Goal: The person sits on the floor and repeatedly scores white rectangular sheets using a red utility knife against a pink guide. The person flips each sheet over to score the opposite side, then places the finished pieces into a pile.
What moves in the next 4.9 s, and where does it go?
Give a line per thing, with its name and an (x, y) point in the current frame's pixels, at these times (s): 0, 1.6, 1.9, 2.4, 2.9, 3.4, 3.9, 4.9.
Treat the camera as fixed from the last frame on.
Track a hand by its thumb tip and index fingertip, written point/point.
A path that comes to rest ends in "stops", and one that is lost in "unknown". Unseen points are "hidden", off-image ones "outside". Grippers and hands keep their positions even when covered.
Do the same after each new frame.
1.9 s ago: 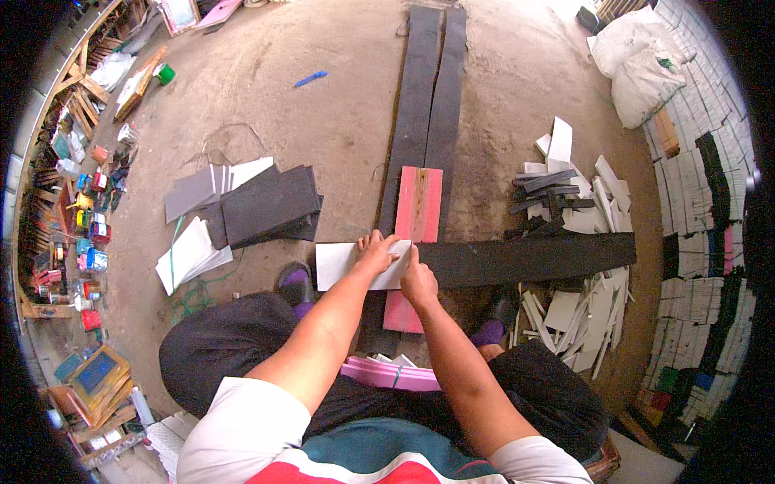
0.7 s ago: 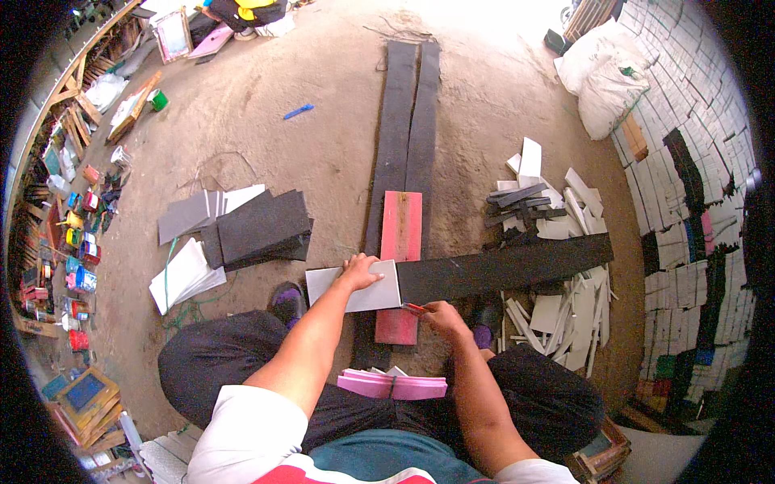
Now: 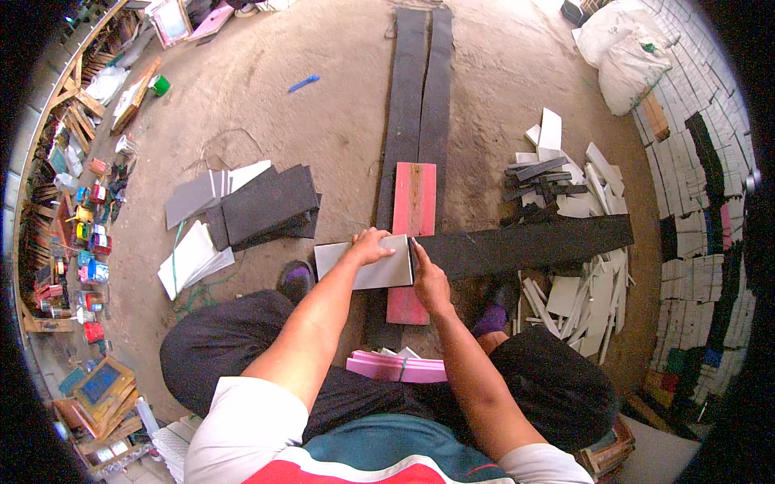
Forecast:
white rectangular template sheet: (367, 266) (356, 269) (364, 262) (370, 261) (378, 195) (312, 188) (329, 179) (460, 229)
red utility knife: (413, 246) (412, 283) (417, 291) (443, 249) (446, 206) (375, 193) (387, 191) (510, 251)
black foam rectangle: hidden hidden hidden hidden (320, 177) (258, 190) (257, 208) (261, 209)
left hand: (395, 254)/(390, 236) (393, 256)/(387, 239) (392, 248)/(386, 232) (400, 241)/(390, 223) (322, 192)/(305, 195) (287, 205)/(293, 203) (253, 221)/(255, 227) (413, 265)/(410, 268)
right hand: (421, 270)/(418, 245) (416, 306)/(416, 280) (423, 312)/(420, 289) (416, 263)/(429, 255) (428, 211)/(429, 213) (362, 201)/(367, 202) (367, 200)/(372, 196) (492, 251)/(491, 252)

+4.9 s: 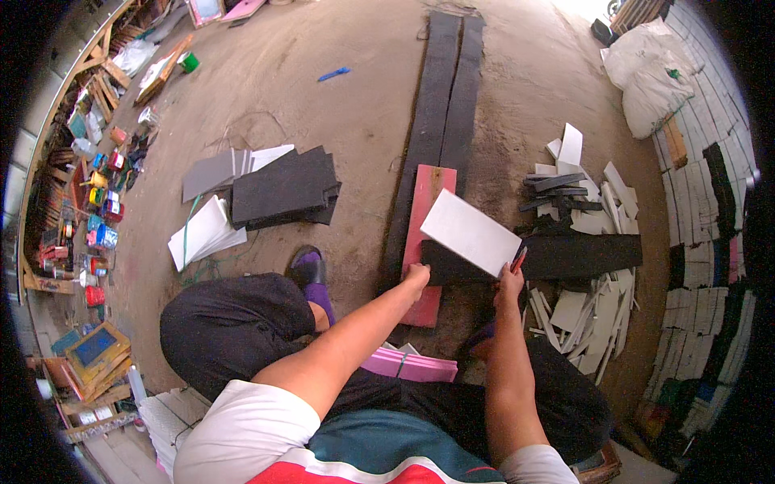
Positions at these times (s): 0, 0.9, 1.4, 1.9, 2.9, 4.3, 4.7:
white rectangular template sheet: (471, 232) (430, 248) (414, 252) (414, 254) (417, 254) (372, 255) (369, 255)
red utility knife: (518, 259) (485, 248) (466, 249) (460, 259) (462, 259) (434, 260) (432, 245)
long black foam strip: (539, 258) (518, 252) (507, 251) (510, 254) (511, 254) (500, 257) (500, 257)
left hand: (422, 264)/(419, 267) (376, 251)/(372, 240) (368, 250)/(365, 242) (366, 251)/(365, 246) (376, 256)/(369, 246) (409, 247)/(413, 233) (410, 246)/(413, 232)
right hand: (500, 257)/(500, 258) (472, 254)/(475, 251) (458, 256)/(463, 249) (456, 263)/(463, 250) (457, 268)/(463, 251) (426, 270)/(436, 252) (429, 261)/(439, 241)

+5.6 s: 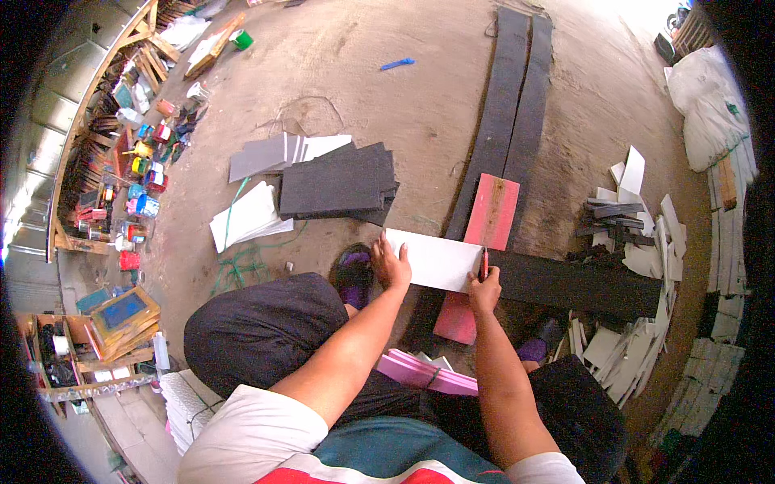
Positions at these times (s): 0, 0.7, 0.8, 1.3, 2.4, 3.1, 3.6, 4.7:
red utility knife: (484, 264) (487, 261) (485, 262) (485, 264) (490, 267) (485, 254) (478, 285) (487, 256)
left hand: (410, 244)/(389, 230) (394, 250)/(384, 244) (394, 251)/(382, 242) (461, 257)/(462, 236) (468, 260)/(466, 242) stops
right hand: (473, 276)/(488, 272) (475, 273)/(491, 270) (474, 273)/(490, 270) (473, 275)/(488, 273) (487, 277)/(493, 267) (478, 276)/(488, 253) (471, 306)/(482, 285) (483, 279)/(492, 253)

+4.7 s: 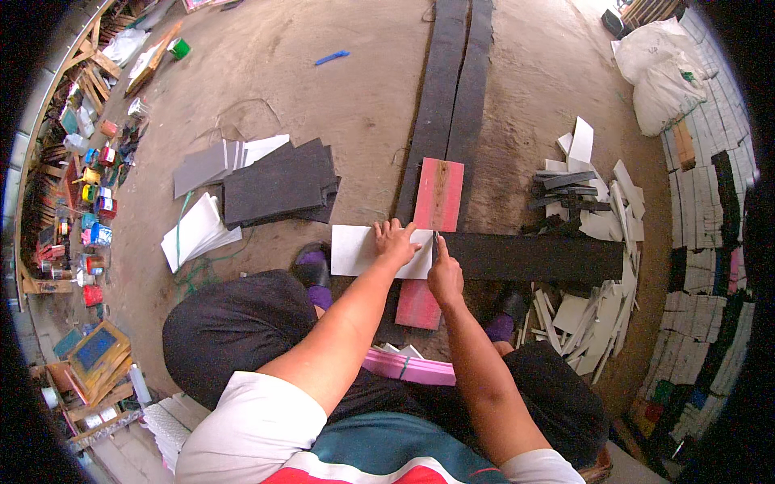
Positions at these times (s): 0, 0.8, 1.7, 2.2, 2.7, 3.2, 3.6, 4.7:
red utility knife: (437, 240) (432, 271) (441, 246) (433, 236) (431, 266) (434, 283) (438, 240) (431, 276)
right hand: (437, 263)/(442, 236) (430, 294)/(436, 270) (442, 276)/(447, 244) (432, 261)/(438, 236) (430, 292)/(437, 266) (437, 309)/(437, 284) (440, 267)/(443, 236) (431, 303)/(435, 276)

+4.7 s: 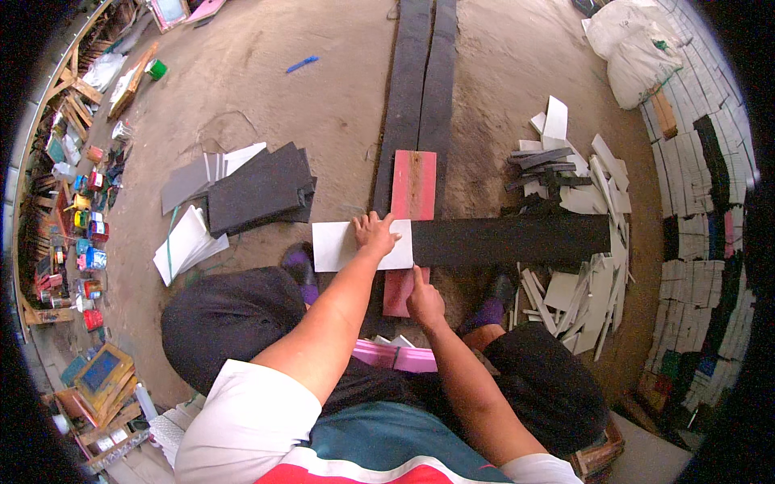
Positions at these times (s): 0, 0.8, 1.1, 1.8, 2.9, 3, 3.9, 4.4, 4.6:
red utility knife: (414, 266) (418, 227) (414, 225) (412, 253) (412, 226) (412, 227) (416, 278) (423, 246) (411, 244)
left hand: (397, 235)/(390, 216) (399, 235)/(392, 217) (400, 237)/(392, 218) (398, 236)/(390, 216) (400, 242)/(392, 222) (399, 241)/(392, 222) (399, 234)/(391, 215) (357, 224)/(331, 213) (339, 232)/(315, 223)
right hand: (417, 292)/(418, 266) (421, 255)/(422, 225) (415, 248)/(418, 222) (413, 272)/(417, 254) (413, 248)/(417, 228) (412, 247)/(416, 228) (417, 303)/(421, 277) (416, 257)/(426, 254) (399, 254)/(415, 251)

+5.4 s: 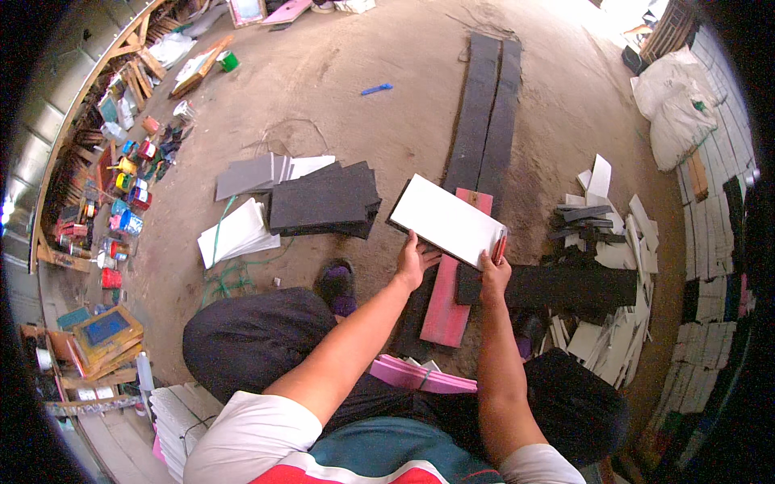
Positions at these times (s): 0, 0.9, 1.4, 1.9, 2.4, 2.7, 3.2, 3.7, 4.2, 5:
white rectangular template sheet: (447, 221) (388, 203) (481, 234) (504, 278) (478, 267) (446, 270) (447, 274) (446, 273) (408, 272) (407, 276)
red utility knife: (500, 248) (444, 220) (532, 254) (547, 294) (527, 273) (497, 271) (493, 277) (489, 279) (453, 274) (456, 279)
long black foam strip: (552, 287) (552, 287) (552, 287) (569, 290) (548, 277) (521, 279) (516, 278) (515, 278) (494, 273) (496, 275)
black foam rectangle: (397, 208) (310, 204) (320, 200) stops
left hand: (410, 230)/(420, 231) (320, 224)/(319, 231) (435, 269)/(437, 269) (464, 278)/(454, 278) (426, 272)/(418, 255) (397, 266)/(396, 255) (403, 270)/(398, 261) (407, 272)/(399, 264) (368, 274)/(362, 264) (367, 275)/(359, 266)
right hand: (484, 250)/(486, 253) (428, 225)/(431, 227) (519, 255)/(519, 254) (537, 300)/(538, 299) (520, 284)/(521, 281) (490, 277)/(491, 273) (487, 283)/(493, 277) (485, 285)/(492, 278) (451, 280)/(457, 273) (451, 285)/(456, 280)

